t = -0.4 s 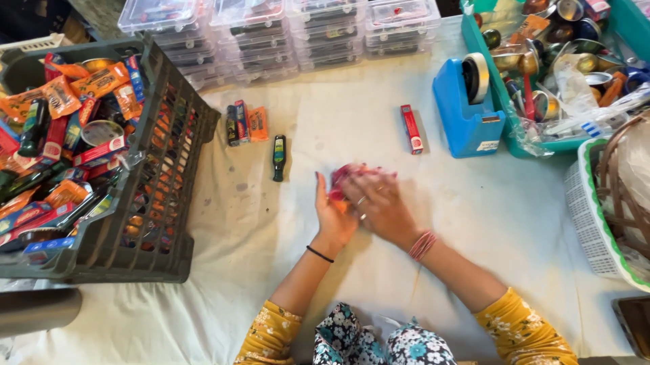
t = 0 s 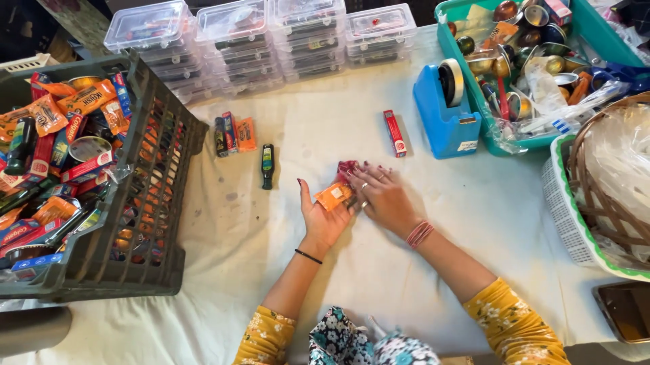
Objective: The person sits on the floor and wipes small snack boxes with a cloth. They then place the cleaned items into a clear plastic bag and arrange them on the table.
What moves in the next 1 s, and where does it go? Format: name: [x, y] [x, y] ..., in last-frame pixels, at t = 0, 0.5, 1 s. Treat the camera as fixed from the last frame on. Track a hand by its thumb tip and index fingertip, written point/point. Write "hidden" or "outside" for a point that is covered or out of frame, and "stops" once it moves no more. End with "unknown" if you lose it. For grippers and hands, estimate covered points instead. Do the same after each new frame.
orange snack packet: [333, 196] [335, 198] [352, 182]
dark red cloth: [348, 169] [349, 173] [331, 189]
right hand: [359, 194]/[347, 175] [361, 204]/[348, 181] [353, 211]/[339, 200]

